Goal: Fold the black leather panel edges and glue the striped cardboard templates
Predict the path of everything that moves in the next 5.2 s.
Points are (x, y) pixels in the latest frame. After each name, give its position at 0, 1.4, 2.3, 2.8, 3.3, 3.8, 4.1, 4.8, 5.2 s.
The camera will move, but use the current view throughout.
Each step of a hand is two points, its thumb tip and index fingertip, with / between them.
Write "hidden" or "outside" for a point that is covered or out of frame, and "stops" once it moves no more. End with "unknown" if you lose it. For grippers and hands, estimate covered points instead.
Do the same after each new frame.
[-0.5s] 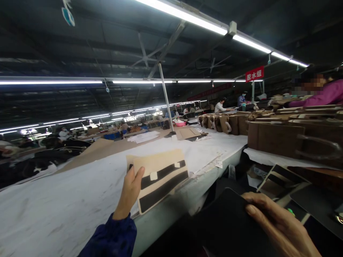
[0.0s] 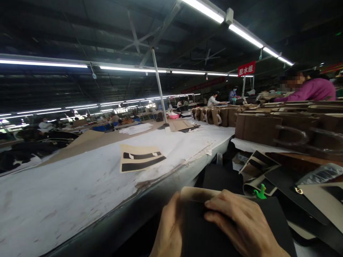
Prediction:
striped tan bag panel with handle: (199, 195) (200, 198) (200, 199) (200, 196) (201, 203) (202, 206) (208, 215) (204, 189) (203, 177)
black leather panel: (220, 228) (218, 233) (207, 234) (211, 231) (214, 231) (220, 230) (230, 234) (232, 236) (203, 209)
right hand: (212, 214)/(206, 209) (214, 206)/(197, 201) (210, 199)/(210, 194) (213, 193)/(215, 187) (218, 193)/(215, 191) (217, 195)/(209, 193) (217, 197)/(207, 196) (209, 197)/(203, 203) (225, 188)/(224, 189)

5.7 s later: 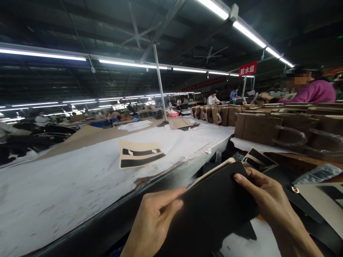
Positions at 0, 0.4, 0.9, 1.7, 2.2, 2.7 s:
striped tan bag panel with handle: (212, 172) (211, 174) (215, 177) (224, 177) (218, 178) (228, 184)
black leather panel: (209, 213) (217, 215) (222, 218) (231, 219) (225, 220) (233, 223)
left hand: (181, 198)/(188, 187) (181, 196)/(187, 189) (196, 200)/(203, 193) (207, 200)/(213, 191) (205, 196)/(212, 205) (206, 207)/(220, 201)
right hand: (232, 174)/(235, 179) (233, 176)/(239, 178) (233, 177)/(238, 182) (235, 179)/(238, 188) (226, 186)/(232, 194) (235, 189)/(245, 199)

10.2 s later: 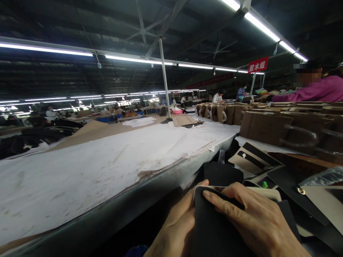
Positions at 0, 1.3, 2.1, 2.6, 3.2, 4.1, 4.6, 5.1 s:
striped tan bag panel with handle: (236, 191) (215, 189) (201, 188) (200, 190) (228, 178) (223, 172) (229, 173) (230, 177)
black leather panel: (225, 227) (214, 223) (209, 217) (208, 218) (214, 207) (225, 213) (237, 212) (239, 216)
left hand: (204, 196)/(206, 181) (188, 190)/(194, 187) (179, 188)/(182, 187) (182, 190)/(183, 190) (195, 186)/(200, 185) (189, 195)/(195, 187) (201, 192)/(210, 193) (206, 197)/(217, 198)
right hand: (228, 205)/(205, 194) (220, 190)/(217, 181) (225, 182)/(224, 180) (221, 183)/(211, 188) (233, 184)/(232, 179) (253, 171)/(260, 176) (250, 175)/(254, 179) (246, 175)/(251, 184)

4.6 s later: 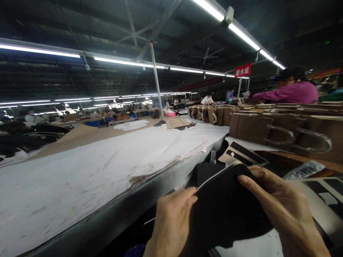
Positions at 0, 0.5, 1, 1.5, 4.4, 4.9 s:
striped tan bag panel with handle: (217, 173) (217, 177) (211, 176) (214, 182) hidden hidden
black leather panel: (225, 211) (227, 215) (224, 217) (222, 220) hidden hidden
left hand: (192, 194)/(201, 194) (197, 198)/(207, 199) (202, 190)/(210, 195) (200, 198)/(209, 201) unknown
right hand: (236, 174)/(240, 178) (232, 174)/(238, 183) (221, 180)/(225, 188) (226, 183)/(231, 195) unknown

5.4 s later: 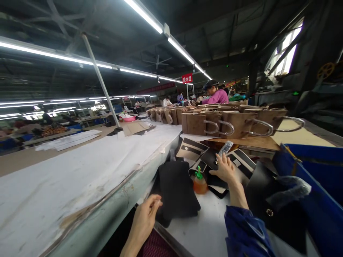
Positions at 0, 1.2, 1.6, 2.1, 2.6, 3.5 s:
striped tan bag panel: (191, 151) hidden (185, 161) stops
black leather panel: (178, 188) (178, 189) (175, 192) stops
left hand: (159, 198)/(161, 200) (172, 201)/(175, 195) (168, 196)/(170, 189) (166, 195)/(170, 188) (166, 196)/(170, 189) (169, 200)/(166, 187)

